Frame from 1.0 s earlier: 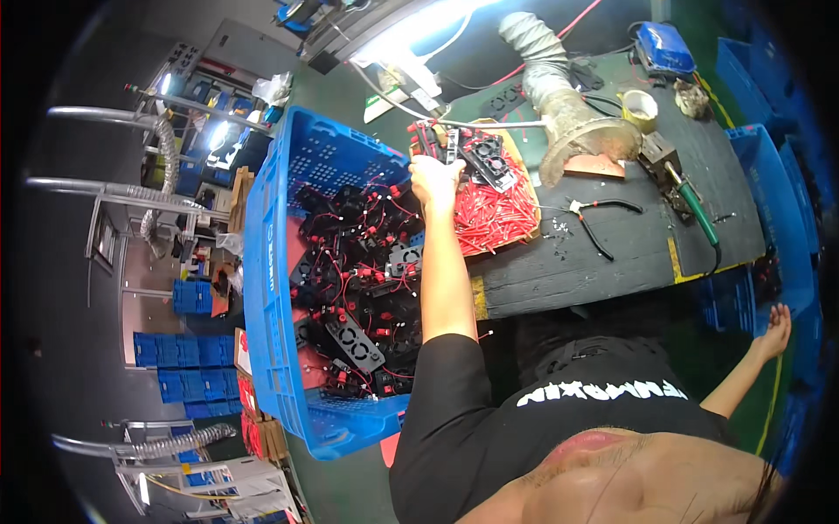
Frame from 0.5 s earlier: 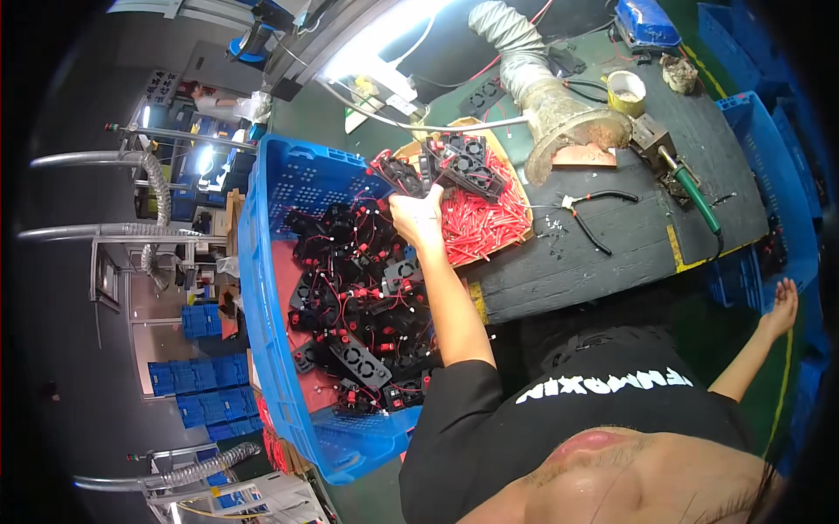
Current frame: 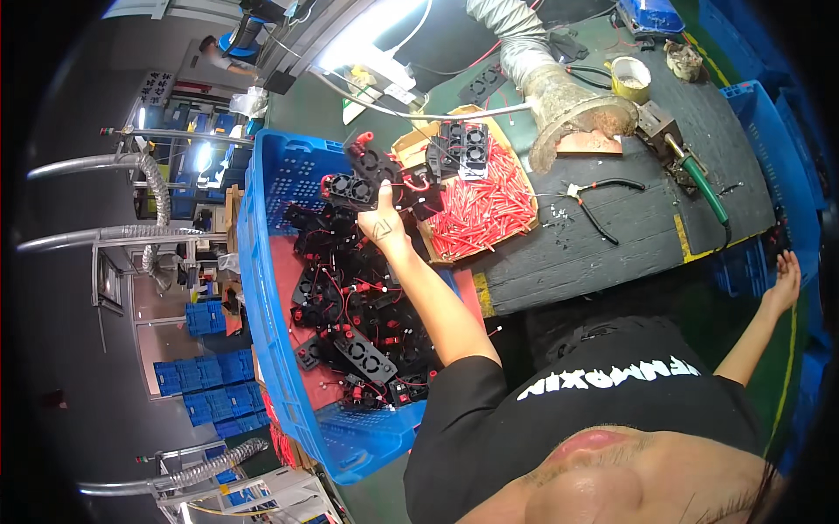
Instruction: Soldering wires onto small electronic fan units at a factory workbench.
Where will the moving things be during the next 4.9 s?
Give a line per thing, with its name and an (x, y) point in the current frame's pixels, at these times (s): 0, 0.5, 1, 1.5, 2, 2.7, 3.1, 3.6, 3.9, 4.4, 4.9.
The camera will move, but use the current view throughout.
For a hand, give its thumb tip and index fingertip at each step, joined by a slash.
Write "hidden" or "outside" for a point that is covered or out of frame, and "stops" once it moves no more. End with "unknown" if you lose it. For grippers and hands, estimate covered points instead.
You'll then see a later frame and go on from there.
bunch of black fan units with red wires: (374, 181) (355, 185) (479, 164) hidden (791, 220) hidden hidden hidden hidden hidden hidden
left hand: (387, 185)/(381, 184) (348, 195)/(349, 183) (437, 198)/(421, 168) (777, 124)/(758, 102) (775, 218)/(776, 197) (784, 180)/(786, 150) (571, 303)/(578, 272) (476, 175)/(424, 146) (485, 162)/(428, 134) (478, 161)/(422, 137) (481, 159)/(435, 148)
right hand: (790, 262)/(790, 252) (787, 275)/(787, 265) (789, 277)/(789, 269) (793, 272)/(798, 293) (789, 276)/(789, 289) (788, 283)/(788, 295) (792, 285)/(790, 306) stops

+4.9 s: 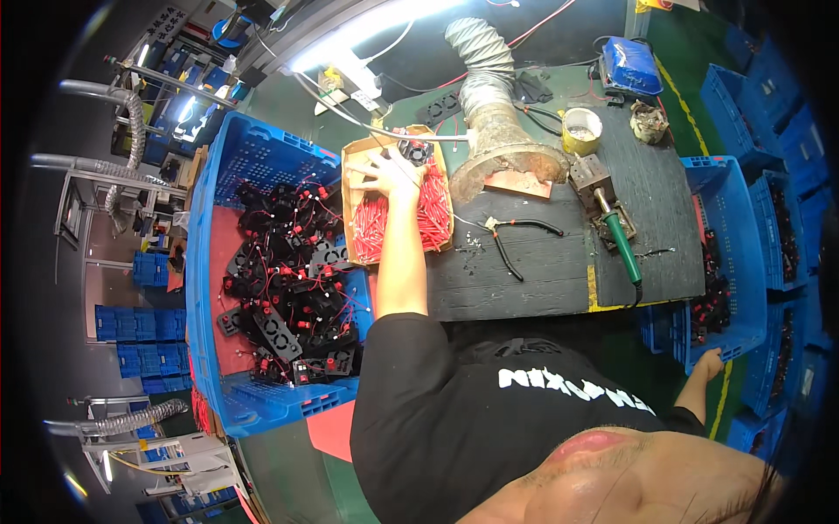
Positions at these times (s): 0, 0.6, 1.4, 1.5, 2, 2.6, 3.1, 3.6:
bunch of black fan units with red wires: (410, 153) (402, 157) (407, 163) (406, 163) (400, 154) (356, 170) (364, 230) (746, 259)
left hand: (428, 167)/(390, 148) (418, 172)/(386, 159) (426, 186)/(396, 156) (427, 187)/(394, 156) (401, 170)/(393, 168) (356, 187)/(344, 178) (354, 267)/(349, 226) (738, 261)/(734, 251)

